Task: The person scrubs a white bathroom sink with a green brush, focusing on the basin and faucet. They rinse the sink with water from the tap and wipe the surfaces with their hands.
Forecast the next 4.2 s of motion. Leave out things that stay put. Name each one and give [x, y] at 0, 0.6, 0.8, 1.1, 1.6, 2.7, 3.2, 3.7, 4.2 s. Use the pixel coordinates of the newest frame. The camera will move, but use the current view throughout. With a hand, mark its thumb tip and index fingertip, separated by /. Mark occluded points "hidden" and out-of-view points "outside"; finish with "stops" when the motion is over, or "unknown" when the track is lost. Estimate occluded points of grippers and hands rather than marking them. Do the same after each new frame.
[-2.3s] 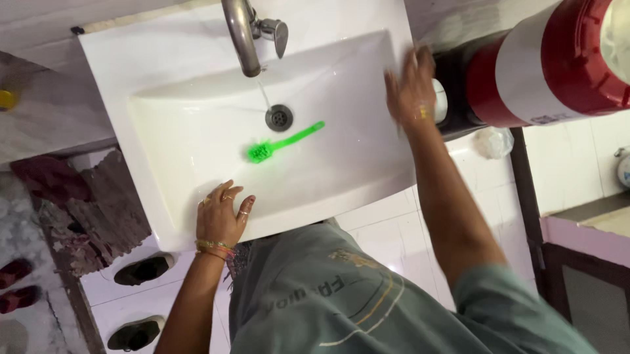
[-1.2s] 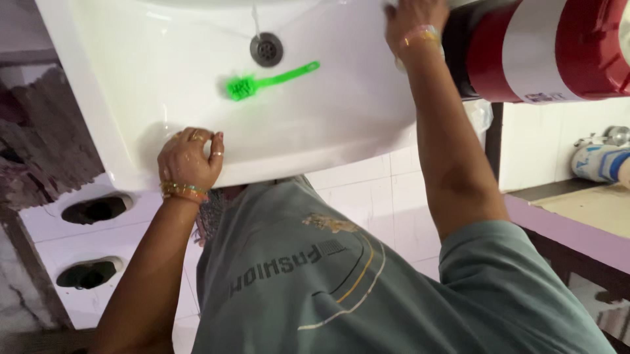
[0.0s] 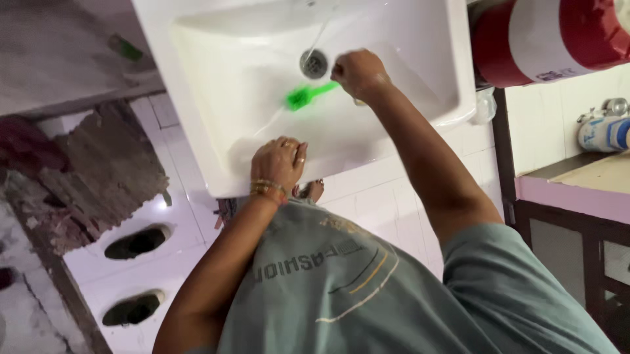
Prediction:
left hand: [306, 148]/[299, 153] [317, 152]/[309, 158] [317, 152]/[309, 159] [313, 149]/[303, 156] [307, 147]/[296, 140] [244, 120]/[195, 90] [222, 41]/outside [235, 37]/[234, 3] [263, 129]/[252, 127]
right hand: [331, 83]/[340, 82] [473, 39]/[474, 43] [479, 94]/[461, 100] [473, 102]/[463, 113] [301, 37]/[304, 35] [280, 74]/[264, 76] [260, 13]/[254, 23] [283, 17]/[280, 14] [277, 107]/[265, 103]

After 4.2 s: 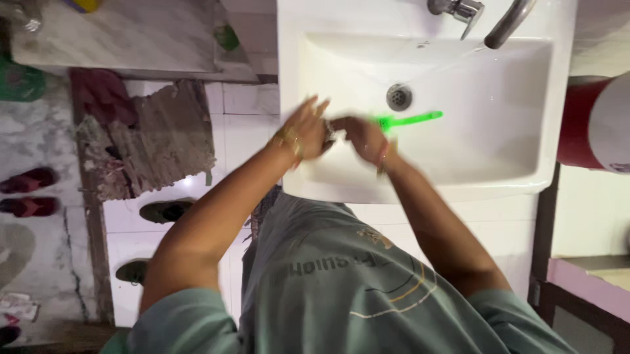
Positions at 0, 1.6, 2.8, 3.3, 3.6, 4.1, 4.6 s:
left hand: [328, 144]/[317, 139] [349, 64]/[367, 90] [310, 162]/[296, 128] [370, 195]/[361, 171] [425, 210]/[430, 183] [378, 196]/[372, 173] [390, 216]/[382, 181]
right hand: [349, 129]/[338, 122] [386, 68]/[382, 72] [441, 69]/[439, 74] [396, 186]/[394, 177] [444, 85]/[438, 91] [385, 175]/[383, 175] [396, 132]/[403, 124]

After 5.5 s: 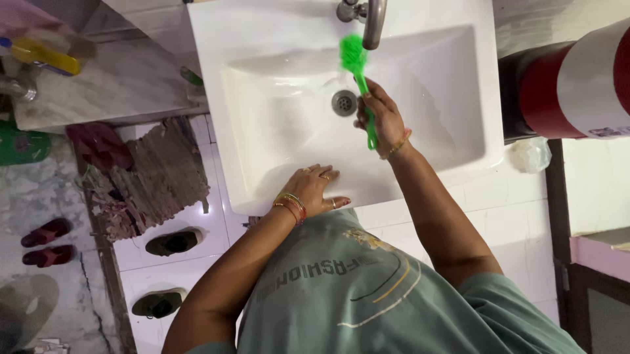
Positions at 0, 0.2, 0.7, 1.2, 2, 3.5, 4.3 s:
green scrub brush: [362, 87] [354, 84] [392, 19] [463, 21] [475, 41] [442, 117] [399, 195]
left hand: [348, 202]/[335, 172] [349, 202]/[336, 172] [349, 200]/[336, 171] [349, 200]/[335, 170] [349, 199]/[334, 171] [346, 202]/[330, 173] [313, 219]/[303, 185]
right hand: [362, 97]/[356, 81] [370, 100]/[366, 83] [420, 29]/[416, 21] [451, 31]/[449, 25] [456, 45]/[458, 37] [429, 132]/[436, 135] [403, 201]/[400, 206]

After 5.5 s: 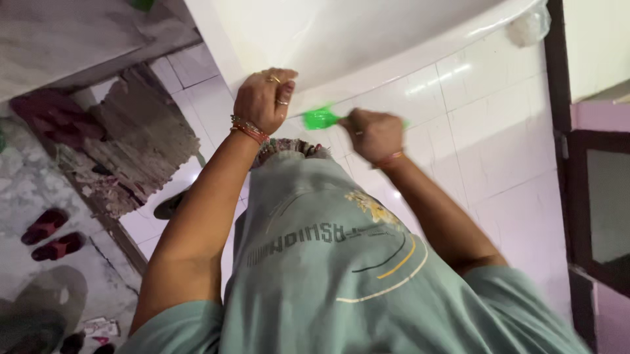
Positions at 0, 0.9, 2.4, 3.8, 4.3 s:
green scrub brush: [342, 121] [312, 118] outside outside outside
left hand: [295, 77]/[293, 75] [269, 72]/[272, 55] [254, 130]/[246, 112] [260, 134]/[251, 121] [266, 132]/[260, 120]
right hand: [357, 116]/[362, 117] [345, 109]/[346, 109] outside outside outside

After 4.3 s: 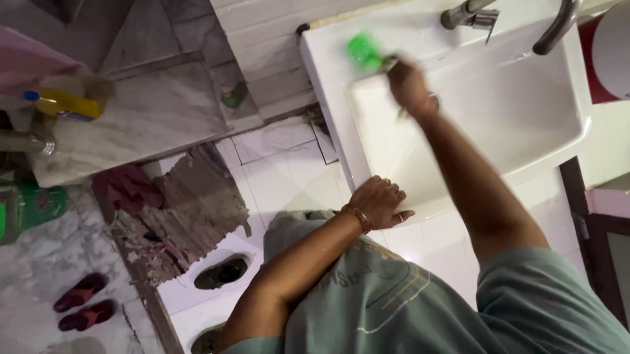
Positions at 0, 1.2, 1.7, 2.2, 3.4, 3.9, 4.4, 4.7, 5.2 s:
green scrub brush: [384, 64] [473, 52] [433, 74] [432, 80] [470, 67] [493, 72] [526, 131] [504, 166] [567, 167]
left hand: [410, 214]/[394, 203] [409, 208]/[392, 201] [412, 200]/[398, 193] [418, 189]/[410, 188] outside [512, 50]/[509, 51] [449, 192]/[421, 179] [450, 214]/[422, 190] [460, 222]/[440, 189]
right hand: [404, 63]/[403, 59] [480, 68]/[480, 70] [435, 79]/[428, 77] [433, 87]/[426, 85] [459, 65]/[456, 68] [483, 79]/[474, 76] [506, 135]/[506, 137] [499, 173]/[496, 167] [559, 168]/[546, 173]

